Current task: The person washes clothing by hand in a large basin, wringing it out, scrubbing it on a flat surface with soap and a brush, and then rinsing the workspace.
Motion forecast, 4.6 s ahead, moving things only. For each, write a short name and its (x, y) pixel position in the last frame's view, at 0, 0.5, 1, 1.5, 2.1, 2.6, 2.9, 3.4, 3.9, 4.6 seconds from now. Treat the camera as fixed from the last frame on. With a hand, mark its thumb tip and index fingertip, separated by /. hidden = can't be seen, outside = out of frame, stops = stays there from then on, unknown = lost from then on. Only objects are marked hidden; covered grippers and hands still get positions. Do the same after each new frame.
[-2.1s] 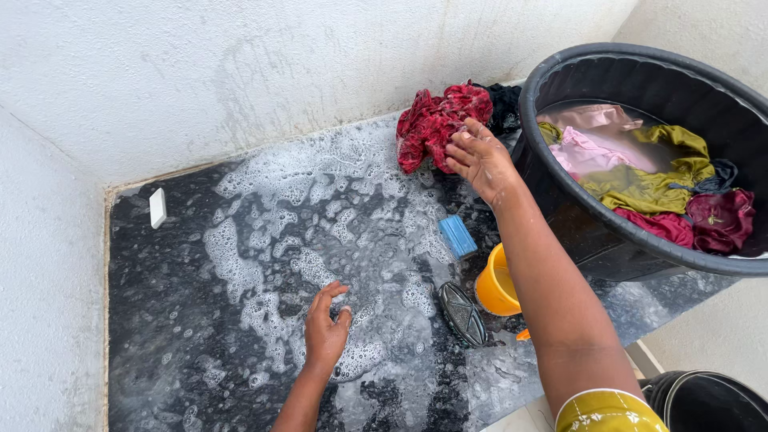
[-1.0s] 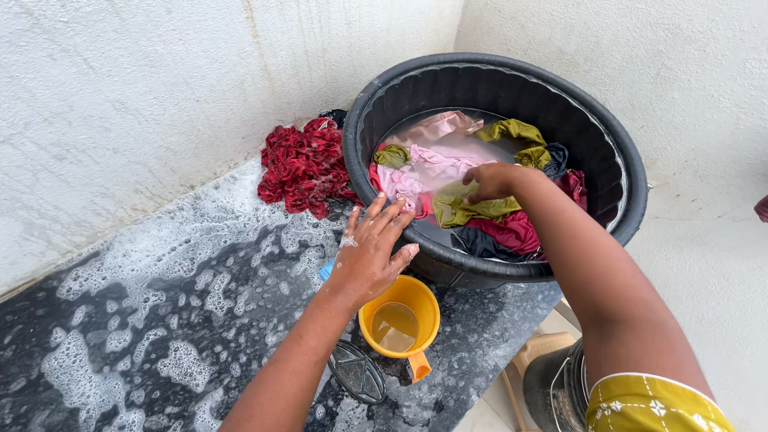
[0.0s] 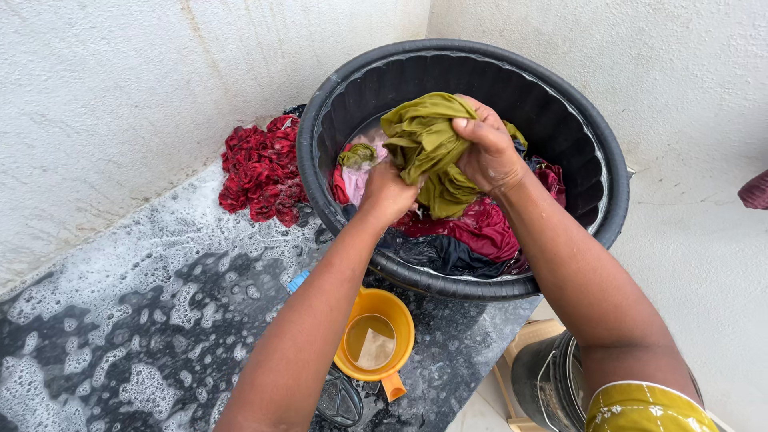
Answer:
olive green garment: (432, 146) (393, 133) (437, 137) (370, 128) (425, 128) (385, 115) (451, 126) (420, 138) (419, 139) (345, 202)
left hand: (427, 171)/(416, 154) (377, 140)/(358, 124) (436, 159)/(403, 114) (324, 119)/(350, 103) (432, 143)/(415, 109) (370, 129)/(373, 112) (421, 159)/(415, 130) (395, 143)/(403, 128) (404, 154)/(413, 147) (325, 205)/(301, 173)
right hand: (459, 121)/(437, 107) (446, 154)/(447, 141) (441, 120)/(438, 103) (420, 159)/(420, 128) (456, 103)/(442, 64) (449, 120)/(444, 104) (517, 72)/(463, 61) (428, 136)/(419, 92) (419, 143)/(414, 118) (377, 174)/(375, 143)

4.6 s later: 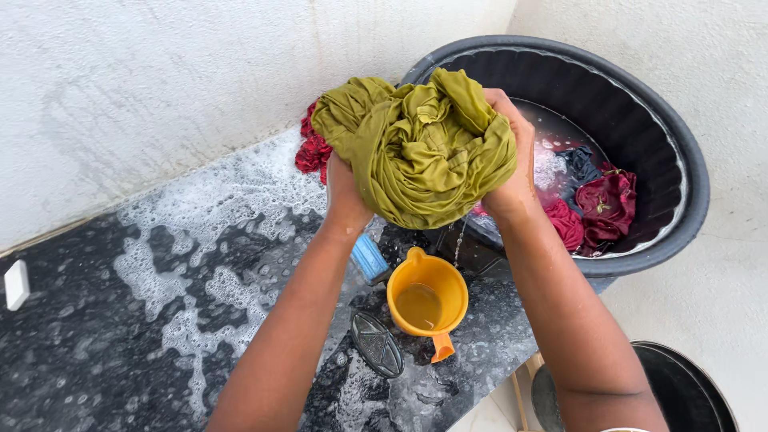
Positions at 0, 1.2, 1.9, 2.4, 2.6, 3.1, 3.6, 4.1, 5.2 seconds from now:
olive green garment: (420, 149) (124, 406) (113, 418) (71, 429) (143, 401) (163, 389) (136, 422) (157, 420) outside
left hand: (393, 159)/(376, 129) outside/(219, 379) outside/(110, 414) outside outside outside/(95, 419) outside outside (165, 417)/(164, 410)
right hand: (454, 123)/(456, 97) outside/(259, 410) (279, 310)/(284, 284) (221, 421)/(212, 392) (269, 360)/(266, 351) (263, 296)/(262, 307) (185, 330)/(169, 297) (247, 350)/(250, 335) (187, 392)/(191, 373)

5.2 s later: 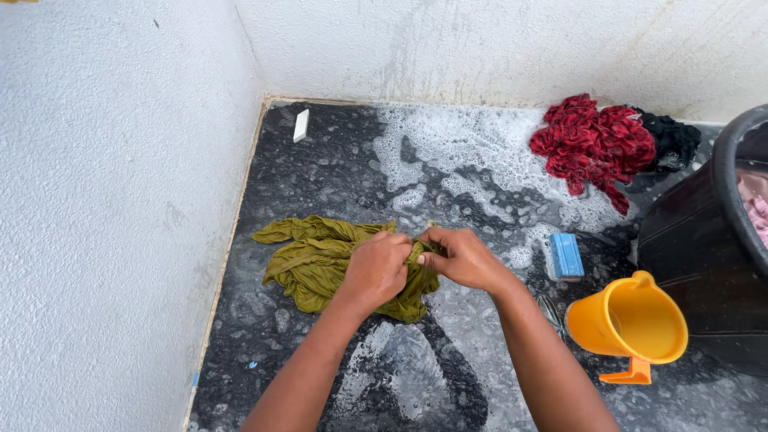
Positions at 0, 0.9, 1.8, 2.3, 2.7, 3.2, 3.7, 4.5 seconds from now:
olive green garment: (338, 266) (380, 235) (412, 206) (409, 208) (407, 221) (408, 220) (369, 202) (443, 188)
left hand: (402, 264)/(403, 259) (365, 268)/(377, 239) (396, 214)/(378, 190) (390, 212)/(377, 188) (373, 238)/(362, 211) (357, 223)/(345, 217) (230, 127)/(231, 110) (405, 142)/(416, 149)
right hand: (419, 258)/(423, 246) (516, 149)/(511, 150) (542, 142)/(544, 139) (509, 143)/(523, 129) (535, 126)/(545, 128) (548, 127)/(558, 133) (505, 149)/(511, 150) (485, 186)/(485, 189)

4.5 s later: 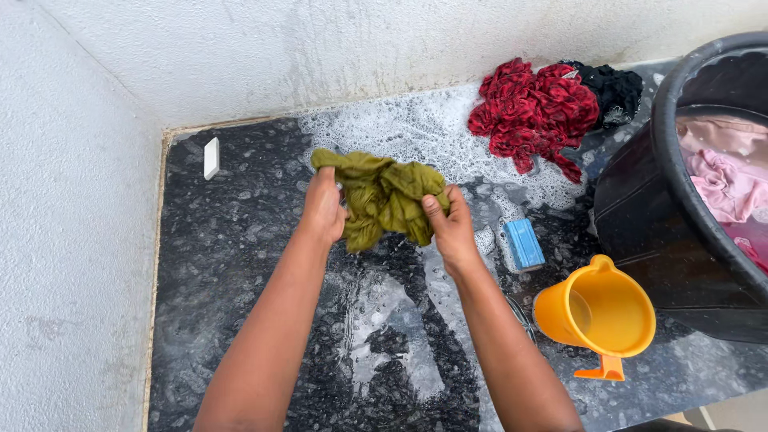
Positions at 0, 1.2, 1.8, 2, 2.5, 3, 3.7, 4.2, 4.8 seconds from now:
olive green garment: (384, 198) (356, 254) (348, 242) (349, 254) (350, 257) (366, 242) (364, 239) (354, 247) (352, 268)
blue soap bar: (522, 244) (535, 234) (365, 259) (430, 209) (385, 207) (283, 263) (310, 208) (366, 284) (396, 302)
left hand: (328, 158)/(345, 160) (313, 342)/(276, 313) (296, 344)/(286, 344) (301, 344)/(289, 345) (299, 343)/(286, 350) (298, 343)/(285, 349) (297, 343)/(286, 353) stops
right hand: (426, 194)/(428, 195) (513, 239)/(539, 220) (357, 273)/(344, 255) (413, 214)/(418, 192) (370, 216)/(365, 196) (281, 278)/(260, 271) (301, 220)/(289, 203) (360, 304)/(347, 285) (392, 320)/(381, 297)

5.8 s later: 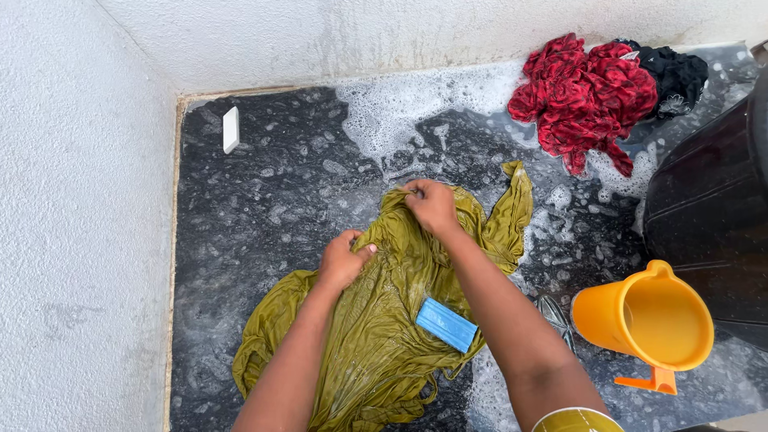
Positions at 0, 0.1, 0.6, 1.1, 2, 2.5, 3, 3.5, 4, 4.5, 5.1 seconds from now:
olive green garment: (378, 306) (375, 301) (378, 304) (376, 307) (350, 283) (347, 294) (361, 305) (359, 301) (364, 297) (366, 242) (358, 246)
blue soap bar: (446, 324) (446, 324) (446, 324) (446, 324) (446, 324) (446, 324) (446, 324) (446, 324) (446, 324) (446, 324) (437, 289)
left hand: (374, 249)/(363, 238) (346, 244)/(341, 236) (336, 246)/(326, 209) (378, 214)/(381, 215) (205, 190)/(157, 171) (420, 248)/(412, 236) (396, 214)/(389, 207) (387, 248)/(379, 220) (346, 259)/(333, 236) (279, 159)/(247, 135) (418, 353)/(400, 306)
right hand: (409, 198)/(408, 189) (451, 188)/(452, 185) (466, 246)/(469, 231) (461, 230)/(460, 212) (447, 211)/(447, 179) (460, 301)/(453, 286) (480, 291)/(474, 253) (415, 249)/(425, 243) (490, 242)/(501, 215) (528, 154)/(542, 131) (420, 292)/(422, 264)

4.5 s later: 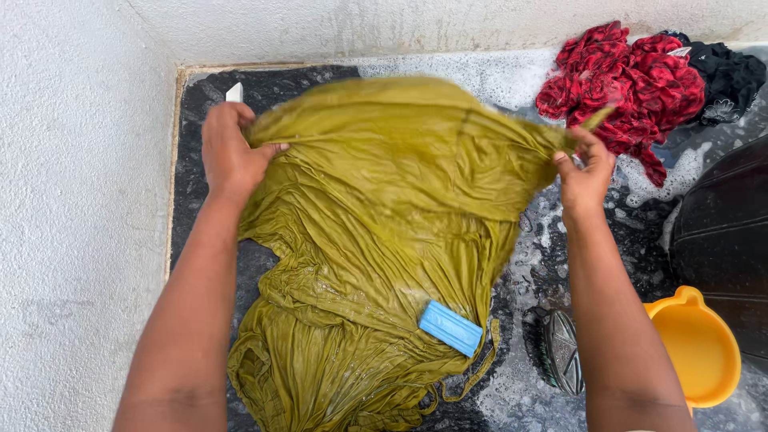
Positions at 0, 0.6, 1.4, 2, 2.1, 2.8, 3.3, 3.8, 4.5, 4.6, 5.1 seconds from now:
olive green garment: (372, 240) (363, 243) (349, 258) (351, 236) (347, 240) (361, 248) (354, 261) (375, 267) (383, 271) stops
blue soap bar: (450, 329) (445, 299) (489, 240) (357, 291) (345, 292) (350, 321) (374, 270) (444, 213) (389, 168) (351, 200) (406, 168)
left hand: (284, 145)/(251, 117) (420, 361)/(404, 309) (317, 355)/(294, 318) (310, 351)/(312, 333) (310, 351)/(312, 333) (313, 346)/(312, 333) (314, 349)/(309, 336) (314, 347)/(308, 332) (317, 352)/(312, 338) stops
right hand: (555, 155)/(573, 131) (427, 296)/(430, 266) (481, 248)/(479, 220) (367, 261)/(370, 262) (357, 271)/(365, 253) (355, 326)/(347, 303) (372, 273)/(365, 253) (439, 217)/(438, 195) (386, 175)/(386, 151) (355, 207)/(351, 184) (397, 177)/(398, 154)

